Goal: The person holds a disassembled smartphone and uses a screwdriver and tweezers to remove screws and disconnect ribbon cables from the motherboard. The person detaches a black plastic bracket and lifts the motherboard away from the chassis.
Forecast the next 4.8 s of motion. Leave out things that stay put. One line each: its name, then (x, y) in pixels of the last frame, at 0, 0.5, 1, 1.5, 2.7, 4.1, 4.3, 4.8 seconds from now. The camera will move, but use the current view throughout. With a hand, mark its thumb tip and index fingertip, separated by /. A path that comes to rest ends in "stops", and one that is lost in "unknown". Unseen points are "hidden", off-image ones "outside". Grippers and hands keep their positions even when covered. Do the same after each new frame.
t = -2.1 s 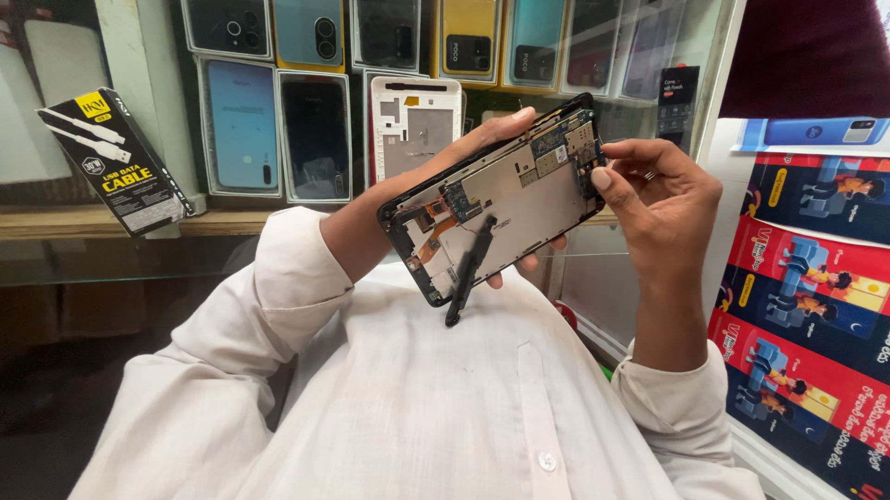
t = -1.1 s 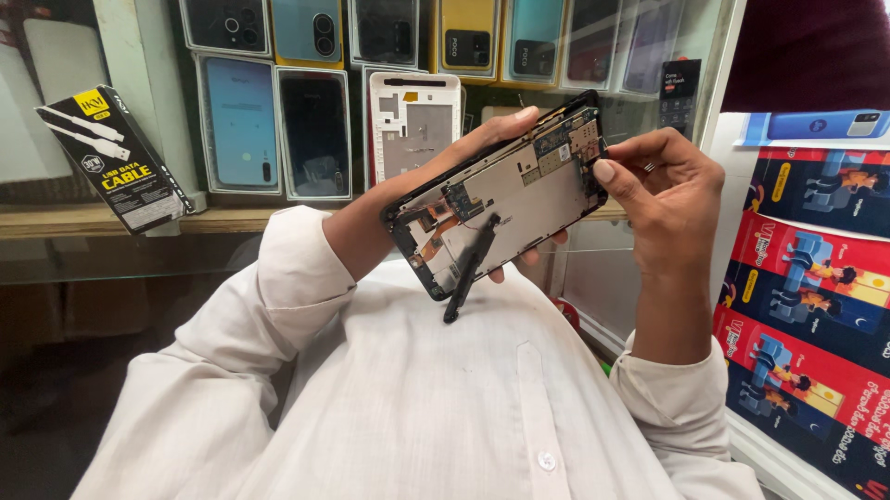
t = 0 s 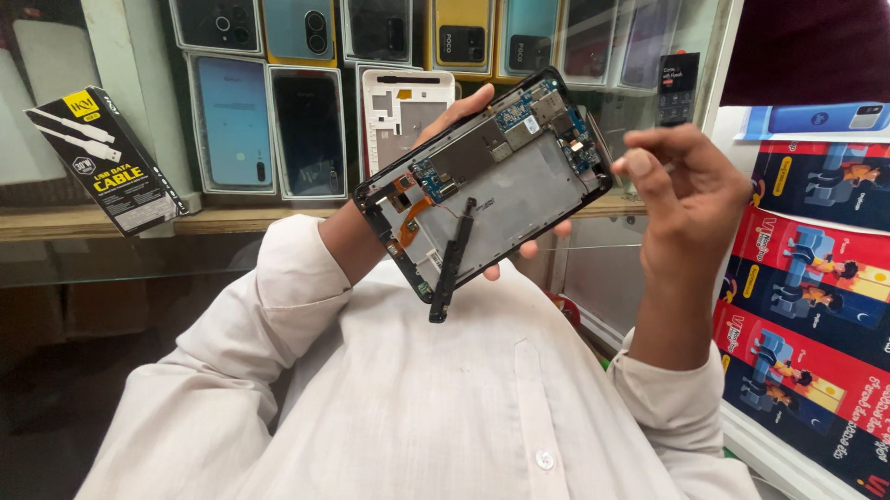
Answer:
disassembled smartphone with exposed motherboard: (483, 183) (482, 188) (482, 181) (498, 194) (525, 223) (506, 224) (505, 233) (501, 241)
black plastic bracket: (452, 261) (456, 266) (469, 257) (492, 258) (467, 274) (453, 279) (440, 281) (400, 280)
left hand: (485, 83)/(581, 158) (482, 87)/(570, 156) (474, 90)/(561, 147) (491, 115)/(569, 161) (519, 141)/(593, 189) (488, 177)/(498, 188) (492, 209)/(506, 198) (486, 217)/(506, 203)
right hand: (633, 152)/(632, 145) (594, 190)/(604, 191) (575, 165)/(585, 168) (585, 166)/(591, 170) (639, 206)/(644, 200) (620, 187)/(621, 178) (621, 190)/(621, 181) (618, 198)/(618, 188)

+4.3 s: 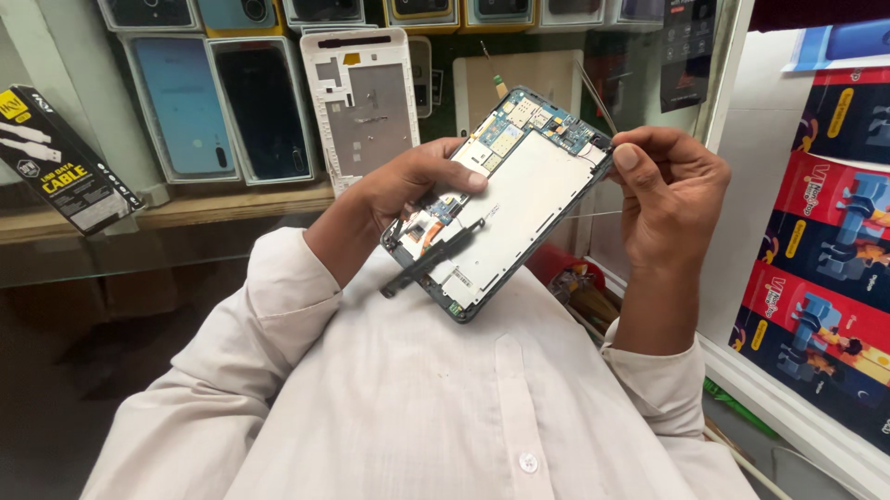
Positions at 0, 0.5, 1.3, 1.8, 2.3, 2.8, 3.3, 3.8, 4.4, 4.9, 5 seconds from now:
disassembled smartphone with exposed motherboard: (498, 203) (492, 213) (502, 192) (499, 194) (497, 190) (492, 163) (469, 145) (470, 135) (516, 142) (524, 153) (523, 153)
black plastic bracket: (432, 258) (388, 260) (404, 275) (409, 287) (408, 279) (414, 266) (410, 266) (423, 269) (464, 272) (477, 280) (476, 280)
left hand: (480, 178)/(502, 164) (472, 188)/(499, 169) (489, 194)/(494, 166) (497, 203)/(508, 175) (493, 194)/(505, 164) (478, 166)/(481, 144) (445, 155)/(448, 129) (443, 151)/(444, 125) (485, 160)/(487, 124) (502, 173)/(502, 134) (502, 173)/(502, 135)
right hand: (626, 146)/(626, 135) (620, 155)/(622, 143) (594, 159)/(601, 163) (590, 160)/(601, 160) (582, 149)/(599, 153) (617, 161)/(627, 167) outside outside outside (618, 21)/(624, 11) (610, 17)/(622, 14)

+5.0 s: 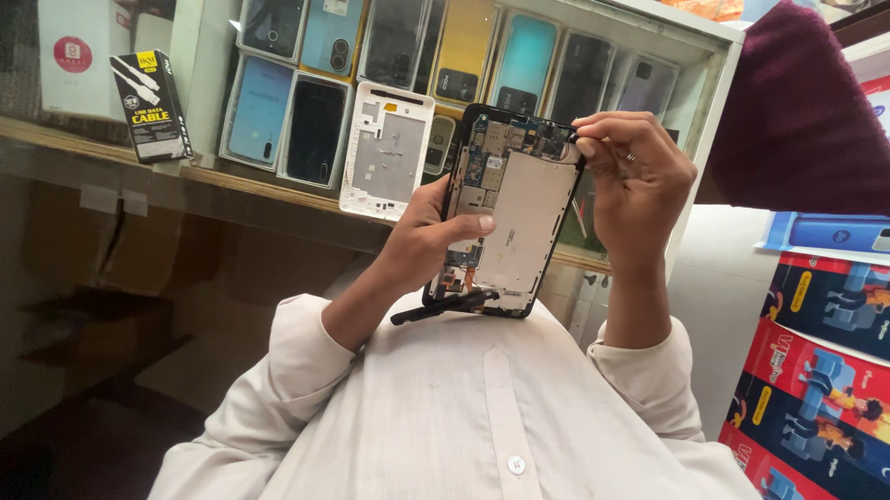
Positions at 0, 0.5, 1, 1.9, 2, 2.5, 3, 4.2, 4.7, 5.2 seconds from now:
disassembled smartphone with exposed motherboard: (505, 211) (504, 214) (500, 213) (481, 215) (480, 215) (479, 215) (477, 216) (476, 211) (465, 188) (425, 133)
black plastic bracket: (442, 307) (439, 310) (435, 310) (426, 306) (425, 307) (423, 305) (423, 306) (429, 302) (446, 284) (468, 223)
left hand: (486, 224)/(495, 200) (489, 227)/(497, 203) (485, 224)/(495, 200) (470, 150)/(472, 112) (486, 146)/(478, 106) (492, 143)/(474, 120) (491, 142)/(473, 120) (448, 168)/(464, 159) (427, 160)/(445, 153) (375, 135)/(375, 114)
right hand: (579, 131)/(587, 131) (580, 138)/(588, 129) (573, 135)/(572, 118) (542, 149)/(525, 144) (542, 150)/(525, 145) (538, 154)/(522, 147) (534, 156)/(517, 150) (535, 152)/(518, 146) (538, 156)/(515, 138) (506, 214)/(491, 192)

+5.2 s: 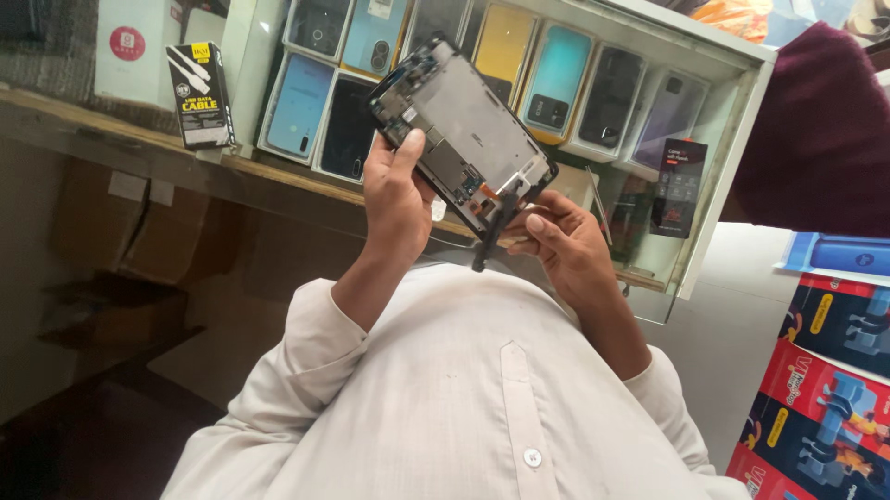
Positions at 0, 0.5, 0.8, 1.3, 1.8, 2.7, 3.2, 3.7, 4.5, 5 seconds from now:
disassembled smartphone with exposed motherboard: (462, 136) (459, 139) (468, 169) (470, 227) (465, 286) (482, 319) (475, 308) (478, 316) (479, 303) (486, 289)
black plastic bracket: (498, 225) (535, 203) (558, 166) (570, 177) (557, 229) (561, 285) (554, 278) (565, 258) (584, 215) (590, 160)
left hand: (415, 135)/(416, 115) (397, 152)/(415, 146) (352, 166)/(399, 146) (431, 194)/(466, 168) (467, 233)/(488, 230) (494, 272)/(516, 281) (489, 263)/(510, 272) (486, 267)/(510, 271) (489, 248)/(516, 251) (492, 236)/(516, 232)
right hand: (535, 218)/(520, 197) (550, 196)/(547, 163) (554, 191)/(568, 144) (558, 186)/(567, 156) (547, 233)/(555, 215) (555, 284)/(566, 275) (543, 279)/(557, 269) (555, 257)/(568, 253) (594, 207)/(580, 196) (592, 187)/(606, 157)

